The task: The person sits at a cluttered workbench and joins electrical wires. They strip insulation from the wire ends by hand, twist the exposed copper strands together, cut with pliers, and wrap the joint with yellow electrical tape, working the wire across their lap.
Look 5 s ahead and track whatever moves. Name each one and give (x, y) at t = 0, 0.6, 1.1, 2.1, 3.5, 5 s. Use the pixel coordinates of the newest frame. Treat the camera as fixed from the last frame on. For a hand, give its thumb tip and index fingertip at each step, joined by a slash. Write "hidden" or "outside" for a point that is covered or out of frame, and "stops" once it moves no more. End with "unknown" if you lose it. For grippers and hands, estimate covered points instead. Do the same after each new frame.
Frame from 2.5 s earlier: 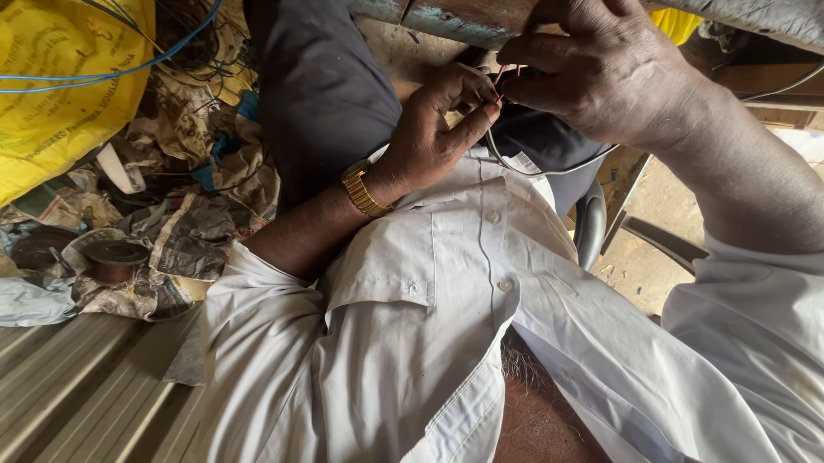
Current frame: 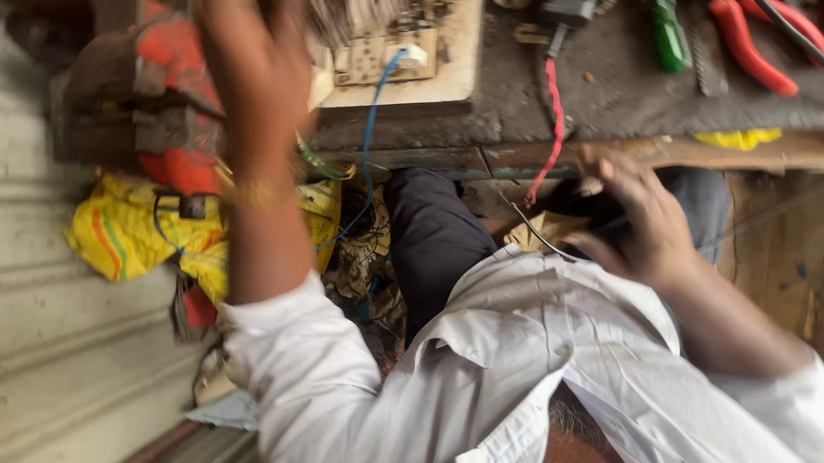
dark grey electrical cable: (556, 248) (556, 248) (556, 248) (556, 248) (701, 235) (659, 249)
crumpled newspaper piece: (345, 18) (577, 175) (558, 172) (590, 183) (562, 198) (574, 231)
left hand: (297, 13)/outside (527, 177)/(555, 143) (533, 168)/(538, 151) (557, 187)/(561, 176) (570, 229)/(567, 217) (583, 239)/(574, 210)
right hand: (566, 236)/(603, 166) (563, 186)/(584, 156) (589, 180)/(590, 159) (585, 222)/(600, 198) (569, 225)/(563, 196) (552, 238)/(551, 226)

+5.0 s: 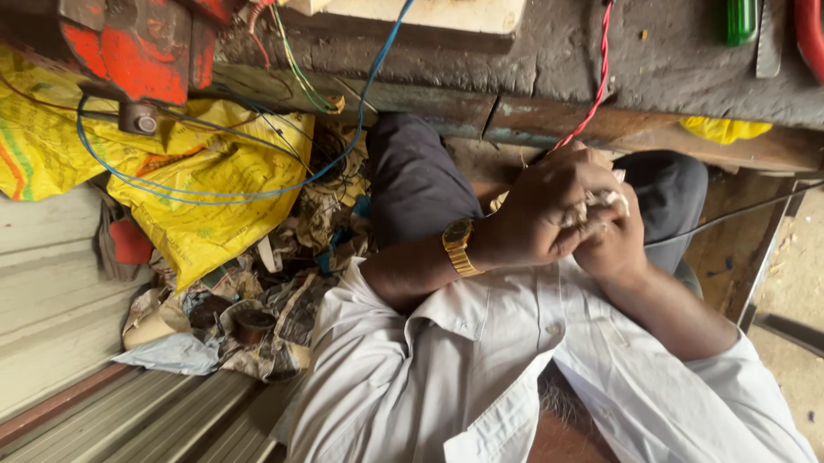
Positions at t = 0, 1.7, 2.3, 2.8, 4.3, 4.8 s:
red twisted wire: (601, 87) (580, 107) stops
dark grey electrical cable: (682, 234) (660, 247) stops
right hand: (561, 209)/(561, 197) (661, 238)/(731, 210) (713, 260)/(736, 254) (704, 256)/(714, 245) (625, 208)/(636, 193) (624, 216)/(633, 202)

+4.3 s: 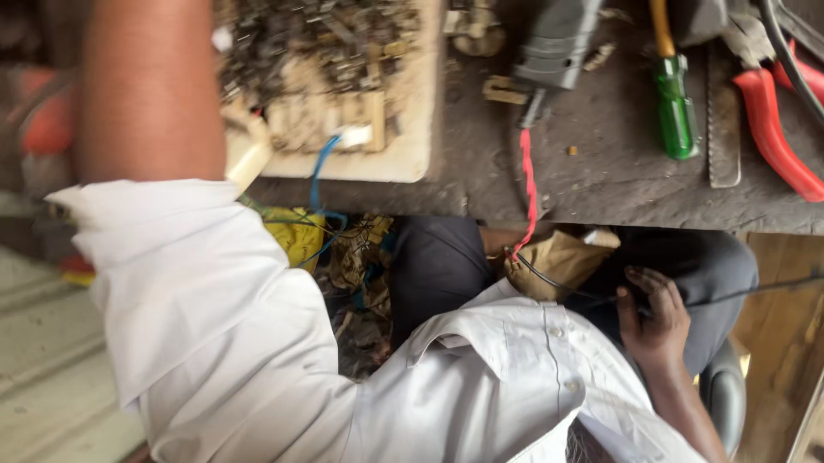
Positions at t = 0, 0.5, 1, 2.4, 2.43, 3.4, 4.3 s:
yellow electrical tape roll: hidden hidden hidden (574, 314) (574, 317) (528, 333) (532, 336)
right hand: (620, 277)/(631, 262) (624, 282)/(632, 266) (605, 325)/(617, 311) (570, 341)/(595, 334) (569, 340)/(591, 333) (542, 351)/(561, 337) (551, 350)/(559, 346)

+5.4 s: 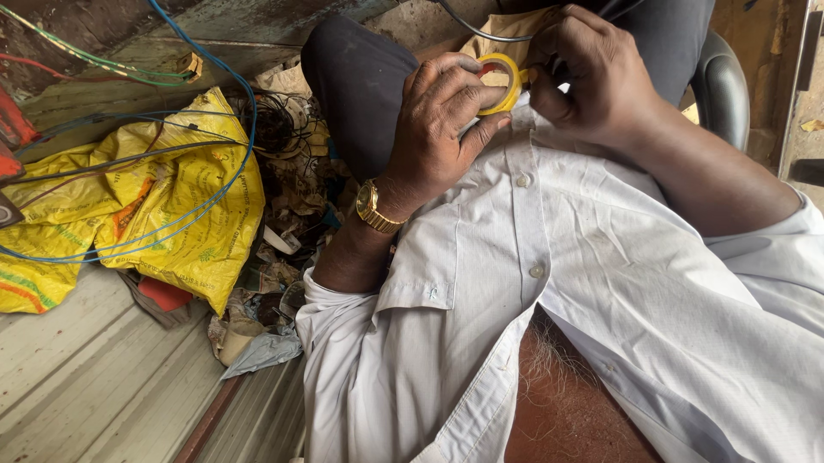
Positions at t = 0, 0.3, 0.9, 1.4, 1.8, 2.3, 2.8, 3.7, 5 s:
yellow electrical tape roll: (496, 84) (490, 81) (489, 80) (495, 80) (486, 114) (437, 116) (448, 81) (494, 87) (504, 110)
strip of yellow tape: hidden hidden hidden hidden (555, 54) (556, 53) (544, 70) (530, 103) hidden
left hand: (509, 122)/(500, 91) (503, 120)/(495, 92) (515, 112)/(494, 86) (510, 114)/(495, 97) (477, 151)/(472, 132) (464, 162)/(433, 133) (459, 122)/(458, 58) (503, 124)/(531, 31) (524, 141)/(524, 66)
right hand: (534, 80)/(550, 65) (528, 89)/(537, 67) (516, 89)/(529, 77) (535, 80)/(549, 67) (624, 26)/(625, 18) (676, 16)/(678, 18) (606, 64)/(621, 64) (525, 98)/(516, 64) (530, 81)/(533, 68)

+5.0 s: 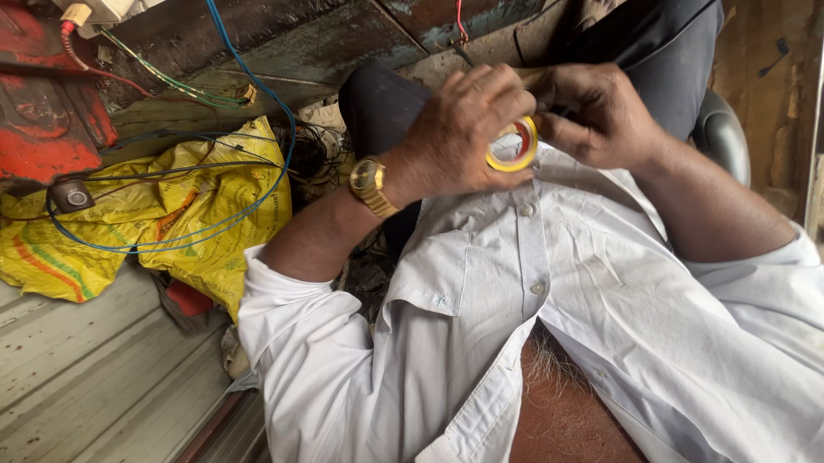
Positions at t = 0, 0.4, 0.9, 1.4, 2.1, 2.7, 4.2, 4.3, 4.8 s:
red twisted wire: (460, 18) (460, 18) (460, 18) (460, 18) (466, 20) (445, 23) (445, 23) (446, 21) (438, 37)
dark grey electrical cable: (663, 46) (663, 46) (663, 46) (663, 46) (537, 100) (582, 45) (569, 39) (578, 38) (582, 26)
yellow electrical tape roll: (511, 144) (544, 154) hidden hidden hidden hidden hidden hidden hidden
strip of yellow tape: hidden hidden (630, 32) (592, 83) (560, 109) (478, 75) (438, 69) (437, 66) (479, 83)
left hand: (528, 172)/(528, 106) (545, 157)/(569, 100) unknown
right hand: (536, 120)/(539, 110) (566, 108)/(563, 107) (636, 53)/(635, 59) (616, 72)/(617, 72) (573, 86)/(579, 76) (477, 46)/(466, 10) (434, 58)/(441, 36) (435, 58)/(442, 35) (472, 74)/(474, 34)

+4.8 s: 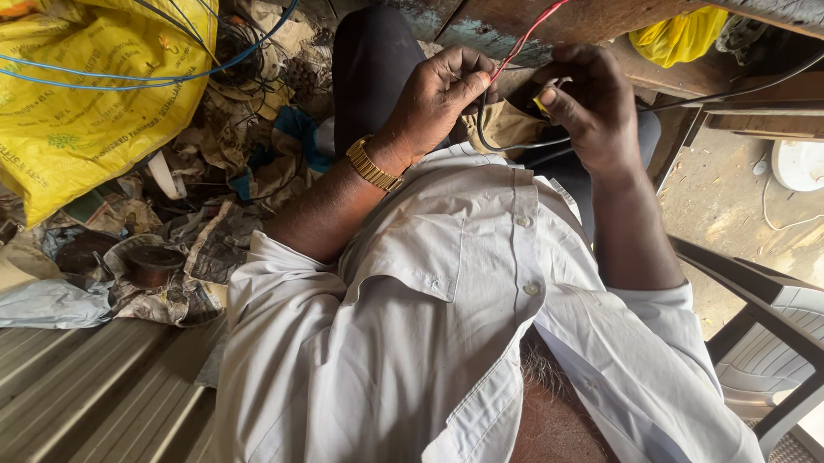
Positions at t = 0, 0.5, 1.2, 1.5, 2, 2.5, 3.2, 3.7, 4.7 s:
red twisted wire: (525, 36) (526, 42) (516, 42) (510, 39) (514, 34) (519, 14) (516, 14) (511, 14) (511, 3)
dark grey electrical cable: (650, 109) (634, 110) (626, 104) (626, 103) (632, 102) (639, 104) (636, 101) (642, 93) (602, 97)
strip of yellow tape: (541, 103) (516, 101) (495, 115) (494, 109) (512, 84) (509, 54) (505, 49) (505, 45) (462, 2)
left hand: (486, 78)/(493, 78) (494, 100)/(500, 68) (491, 100)/(495, 63) (487, 94)/(489, 55) (491, 94)/(493, 57) (484, 47)/(500, 36) (485, 51)/(500, 40) (487, 49)/(493, 30) (497, 19)/(482, 33)
right hand: (545, 92)/(560, 57) (522, 91)/(549, 74) (504, 98)/(523, 78) (506, 118)/(511, 81) (522, 80)/(529, 75) (523, 48)/(544, 27) (513, 41)/(536, 17) (518, 40)/(538, 23) outside

